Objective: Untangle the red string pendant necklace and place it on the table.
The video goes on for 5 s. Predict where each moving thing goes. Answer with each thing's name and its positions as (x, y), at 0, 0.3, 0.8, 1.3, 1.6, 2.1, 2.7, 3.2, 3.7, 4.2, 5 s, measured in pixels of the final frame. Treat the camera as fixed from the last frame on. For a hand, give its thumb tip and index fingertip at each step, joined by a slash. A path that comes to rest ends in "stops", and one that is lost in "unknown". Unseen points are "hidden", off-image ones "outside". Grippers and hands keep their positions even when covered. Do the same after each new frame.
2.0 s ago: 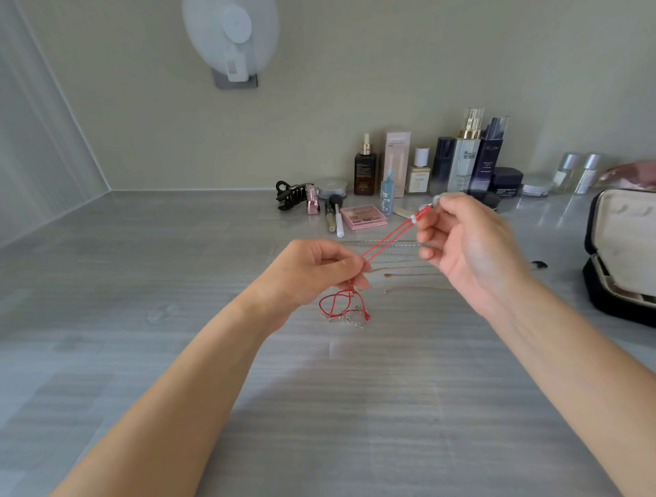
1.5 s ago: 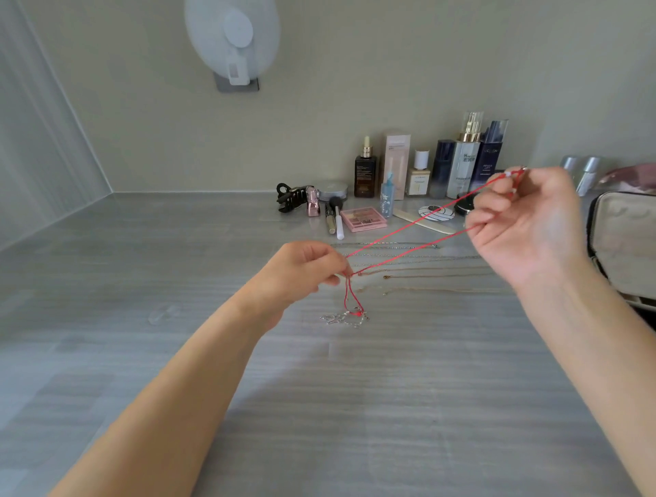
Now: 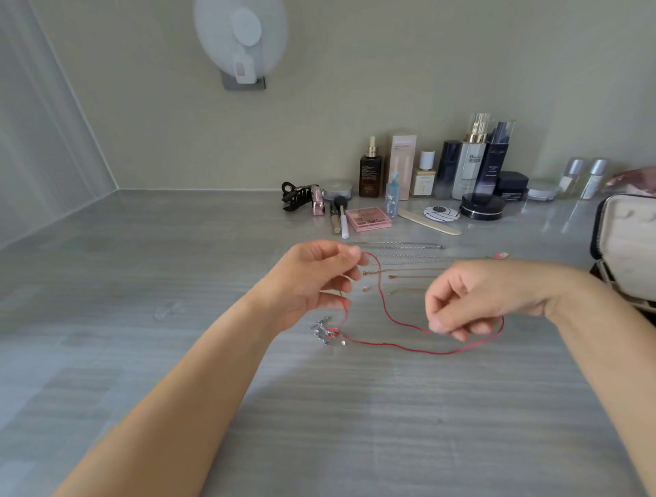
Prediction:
red string pendant necklace: (400, 326) (397, 330) (403, 351) (407, 331) (412, 338) (406, 326) (400, 329) stops
silver pendant necklace: (325, 331) (325, 331) (336, 321) (336, 314) (342, 316) (344, 305) (354, 305) (349, 297) (354, 296) (357, 294) (360, 293)
left hand: (362, 252)/(369, 264) (347, 312)/(349, 308) (355, 307)/(354, 305) (357, 296)/(358, 291) (354, 285)/(354, 288) (351, 266)/(353, 271) (356, 268)/(358, 272) (347, 253)/(350, 269) (352, 249)/(355, 263) (342, 242)/(345, 245) (375, 267)/(367, 276)
right hand: (433, 337)/(446, 336) (411, 350)/(428, 349) (346, 329)/(345, 311) (359, 296)/(357, 289) (357, 291)/(363, 288) (374, 287)/(375, 288) (357, 282)/(360, 287) (365, 284)/(362, 283) (360, 281)/(364, 284) (368, 269)/(369, 271) (364, 268)/(363, 264)

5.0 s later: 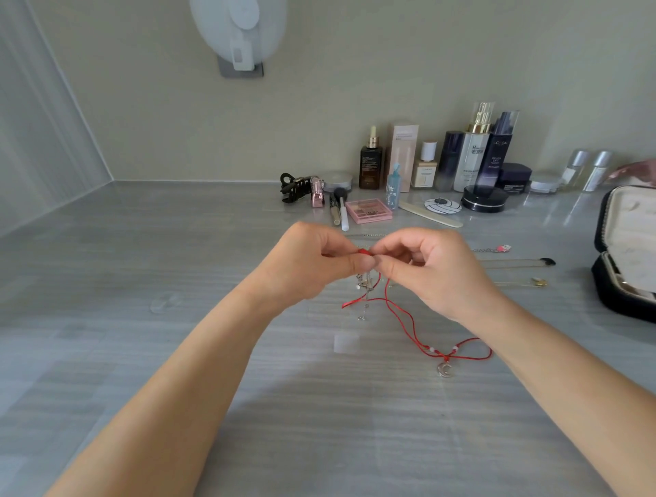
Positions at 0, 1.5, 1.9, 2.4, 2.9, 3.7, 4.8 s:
silver pendant necklace: (362, 285) (358, 279) (357, 283) (357, 282) (354, 278) hidden (303, 204)
left hand: (377, 258)/(369, 267) (353, 229)/(360, 248) (379, 258)/(378, 262) (371, 249)/(374, 262) (365, 247)/(361, 267) (342, 318)/(333, 308) (282, 178)/(292, 189)
right hand: (365, 260)/(365, 255) (364, 266)/(373, 262) (373, 263)/(379, 258) (367, 258)/(369, 257) (386, 247)/(389, 253) (404, 236)/(408, 238) (391, 277)/(394, 287)

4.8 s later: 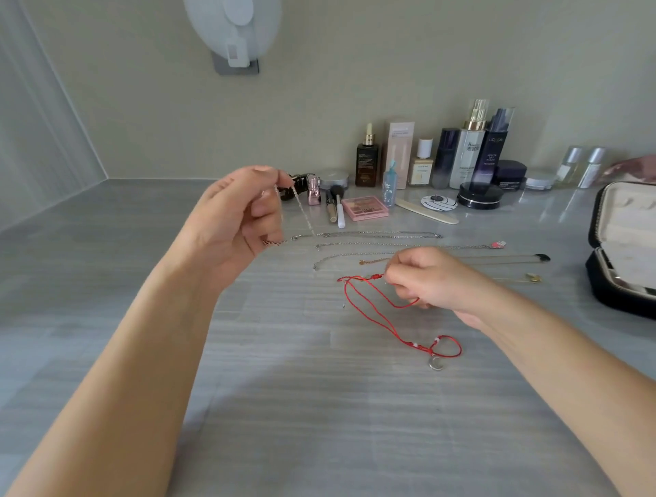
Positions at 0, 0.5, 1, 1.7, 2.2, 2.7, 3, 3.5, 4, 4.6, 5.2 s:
red string pendant necklace: (387, 318) (349, 314) (346, 310) (380, 327) (380, 327) (381, 329) (404, 309) (386, 286) (376, 287) (373, 207) (443, 288)
silver pendant necklace: (297, 200) (273, 205) (249, 211) (282, 273) (291, 294) (277, 276) stops
left hand: (277, 175)/(287, 185) (259, 163)/(268, 166) (236, 167)/(243, 166) (291, 244)/(300, 254) (307, 269)/(286, 284) (376, 296)/(377, 299) (393, 290)/(396, 295) (352, 237)/(364, 258) (369, 216)/(394, 224) (353, 223)/(361, 229) (336, 285)/(346, 281)
right hand: (386, 273)/(389, 283) (366, 278)/(374, 296) (358, 321)/(370, 326) (376, 299)/(387, 298) (394, 351)/(398, 344) (395, 347)/(395, 337) (390, 292)/(390, 295) (408, 225)/(409, 231) (399, 240)/(389, 228) (483, 153)/(479, 144) (547, 295)/(543, 295)

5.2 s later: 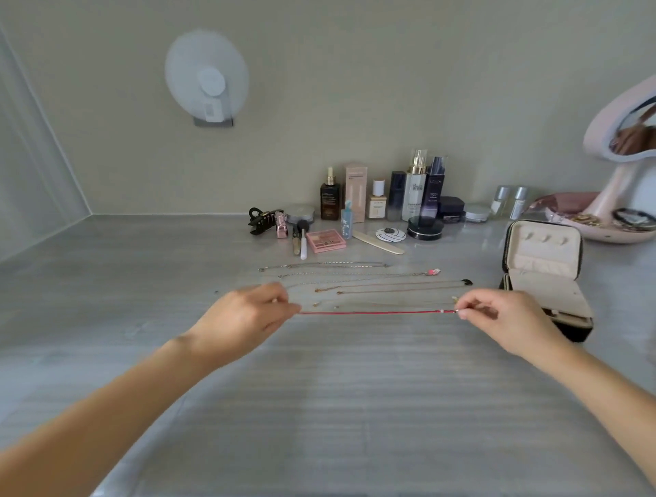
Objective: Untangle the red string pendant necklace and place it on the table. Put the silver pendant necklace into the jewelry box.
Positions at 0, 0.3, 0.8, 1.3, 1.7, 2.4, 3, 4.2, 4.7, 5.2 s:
red string pendant necklace: (371, 313) (360, 325) (361, 330) stops
silver pendant necklace: (227, 310) (227, 310) (227, 310) (238, 311) (233, 302) (225, 282) (238, 225) (329, 223) (363, 242) (338, 228)
left hand: (287, 312)/(297, 308) (255, 328)/(277, 322) (227, 314)/(229, 317) (241, 318)/(240, 317) (251, 283)/(247, 285) (254, 263)/(256, 266) (254, 222)/(281, 243) (315, 201)/(331, 231) (322, 213)/(324, 239) (301, 233)/(302, 251)
right hand: (460, 315)/(456, 315) (463, 326)/(459, 325) (465, 311)/(451, 314) (339, 311)/(332, 315) (269, 302)/(270, 294) (263, 269)/(261, 264) (263, 220)/(260, 219) (347, 184)/(353, 186) (383, 219)/(381, 224) (394, 212)/(400, 220)

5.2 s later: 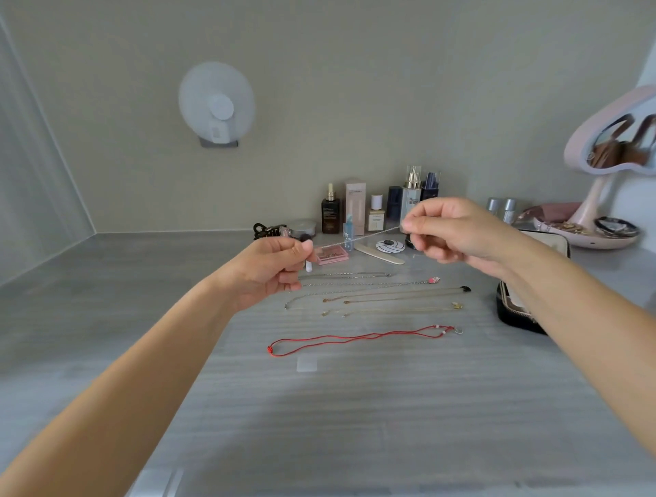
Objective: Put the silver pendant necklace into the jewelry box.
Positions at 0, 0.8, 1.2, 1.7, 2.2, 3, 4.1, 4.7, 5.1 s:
silver pendant necklace: (357, 238) (385, 245) (357, 294) (419, 291) (494, 260) (565, 259) (561, 254) (535, 272) (530, 282)
left hand: (314, 245)/(316, 262) (366, 269)/(375, 282) (354, 273)/(357, 297) (440, 263)/(437, 283) (494, 248)/(491, 270) (547, 298)/(545, 288) (541, 260)/(548, 270) (532, 265)/(528, 274) (516, 263)/(514, 269)
right hand: (399, 224)/(405, 231) (398, 202)/(399, 207) (447, 282)/(443, 291) (447, 277)/(436, 285) (489, 260)/(497, 265) (564, 241)/(567, 246) (578, 236)/(579, 241) (534, 279)/(519, 269) (537, 264)/(536, 267)

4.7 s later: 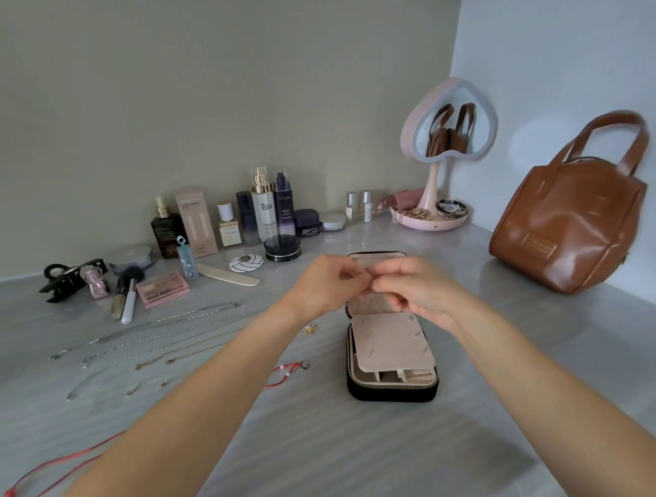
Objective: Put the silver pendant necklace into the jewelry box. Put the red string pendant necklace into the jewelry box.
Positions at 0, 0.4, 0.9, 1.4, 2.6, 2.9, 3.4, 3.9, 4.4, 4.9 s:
red string pendant necklace: (105, 447) (105, 447) (105, 447) (105, 447) (83, 459) outside (253, 317) (350, 271) (361, 289) (362, 286)
silver pendant necklace: (370, 284) (367, 295) (357, 277) (361, 285) (357, 298) (357, 298) (357, 298) (357, 298) hidden hidden
left hand: (368, 274)/(368, 283) (355, 274)/(355, 279) (365, 275)/(353, 282) (356, 277)/(346, 285) (198, 384)/(194, 384) (208, 295)/(203, 324) (302, 267)/(323, 290) (350, 256)/(356, 272) (370, 263)/(376, 279) (363, 279)/(354, 273)
right hand: (372, 290)/(356, 282) (374, 272)/(372, 276) (353, 260)/(352, 266) (372, 258)/(373, 262) (195, 401)/(191, 378) (196, 336)/(199, 342) (301, 242)/(300, 252) (379, 251)/(375, 246) (373, 269)/(370, 271) (358, 266)/(355, 267)

